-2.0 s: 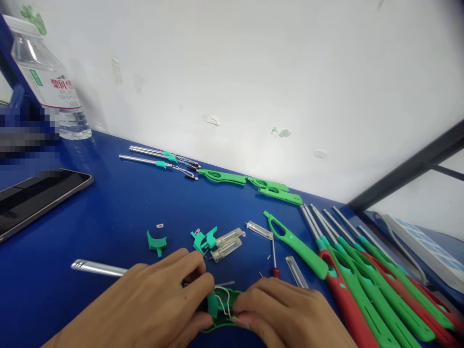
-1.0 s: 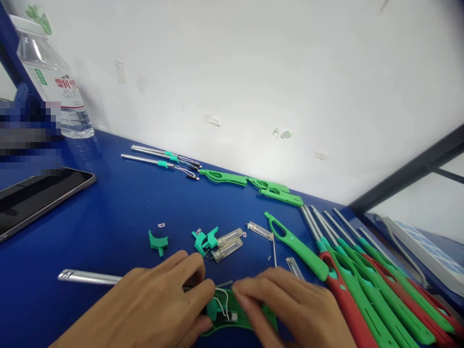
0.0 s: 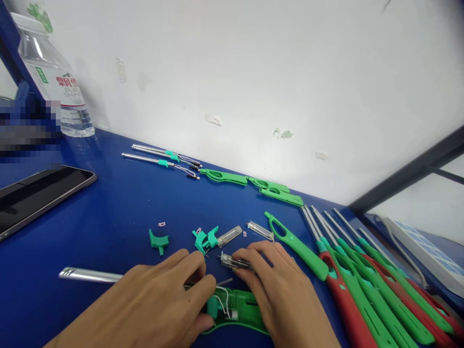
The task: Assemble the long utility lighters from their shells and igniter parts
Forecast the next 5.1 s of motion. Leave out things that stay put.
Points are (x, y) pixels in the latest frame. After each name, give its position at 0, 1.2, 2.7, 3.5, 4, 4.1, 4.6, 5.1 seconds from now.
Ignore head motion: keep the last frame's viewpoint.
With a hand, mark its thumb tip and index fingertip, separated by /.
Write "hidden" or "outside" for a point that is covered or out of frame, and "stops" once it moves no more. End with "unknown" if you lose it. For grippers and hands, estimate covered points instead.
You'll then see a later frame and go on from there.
clear plastic fuel tank: (236, 262) (247, 248) (244, 251) (249, 257) (238, 275) (237, 276) (236, 276) (232, 274)
tiny pink clip: (162, 224) (162, 224) hidden hidden hidden hidden (219, 275) (219, 277)
right hand: (243, 265)/(230, 261) (253, 251)/(245, 246) (250, 255)/(241, 247) (250, 256)/(244, 251) (232, 272)/(227, 264) (232, 272)/(226, 265) (236, 272)/(225, 264) (240, 273)/(227, 260)

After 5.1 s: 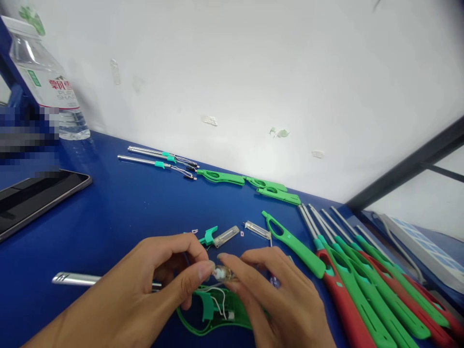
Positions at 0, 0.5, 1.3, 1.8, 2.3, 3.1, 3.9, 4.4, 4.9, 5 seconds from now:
clear plastic fuel tank: (228, 275) (226, 281) (226, 278) (250, 277) (253, 281) (256, 267) (239, 280) (237, 283) hidden hidden
tiny pink clip: (213, 278) (213, 281) (213, 277) (236, 273) (238, 278) (245, 264) (231, 283) (231, 286) (232, 288) hidden
left hand: (217, 260)/(197, 284) (215, 276)/(189, 299) (213, 270)/(186, 301) (200, 292)/(213, 281) (209, 277)/(218, 296) (240, 284)/(238, 277) (212, 274)/(221, 294) (243, 291)/(235, 284) (253, 300)/(240, 278) (251, 301)/(239, 280)
right hand: (235, 273)/(222, 260) (242, 275)/(219, 260) (244, 275)/(221, 265) (235, 273)/(231, 276) (237, 274)/(229, 289) (260, 262)/(250, 279) (237, 267)/(253, 308) (235, 272)/(255, 313) (236, 275)/(253, 318) (235, 277)/(253, 318)

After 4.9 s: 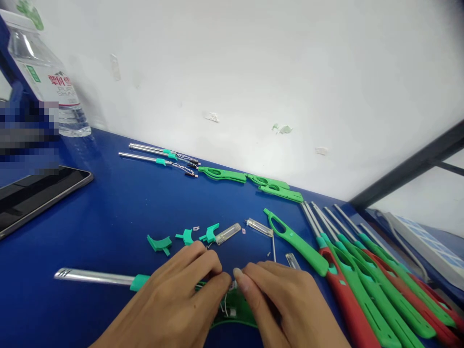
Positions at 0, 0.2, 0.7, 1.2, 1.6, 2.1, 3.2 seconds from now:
clear plastic fuel tank: hidden hidden hidden (236, 280) (237, 281) (255, 282) (253, 292)
tiny pink clip: (233, 285) hidden hidden hidden (232, 283) (234, 279) (232, 297)
left hand: (254, 297)/(241, 275) (253, 298)/(241, 277) (214, 271)/(225, 295) (218, 269)/(222, 294) (213, 268)/(225, 292) unknown
right hand: (237, 272)/(255, 315) (237, 274)/(254, 315) (239, 270)/(259, 315) (238, 268)/(256, 311) (238, 271)/(255, 314) (240, 295)/(238, 269) (244, 297)/(236, 292)

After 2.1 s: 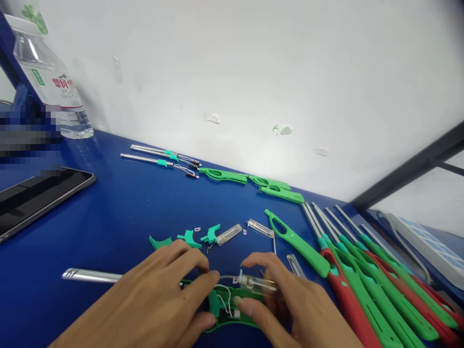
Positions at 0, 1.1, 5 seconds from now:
open green lighter shell with metal nozzle: hidden (223, 308) (208, 305)
clear plastic fuel tank: (257, 283) (254, 293) (239, 294)
tiny pink clip: (236, 280) (234, 298) (218, 296)
right hand: (242, 296)/(240, 270) (246, 298)/(238, 293) (267, 261)/(248, 248)

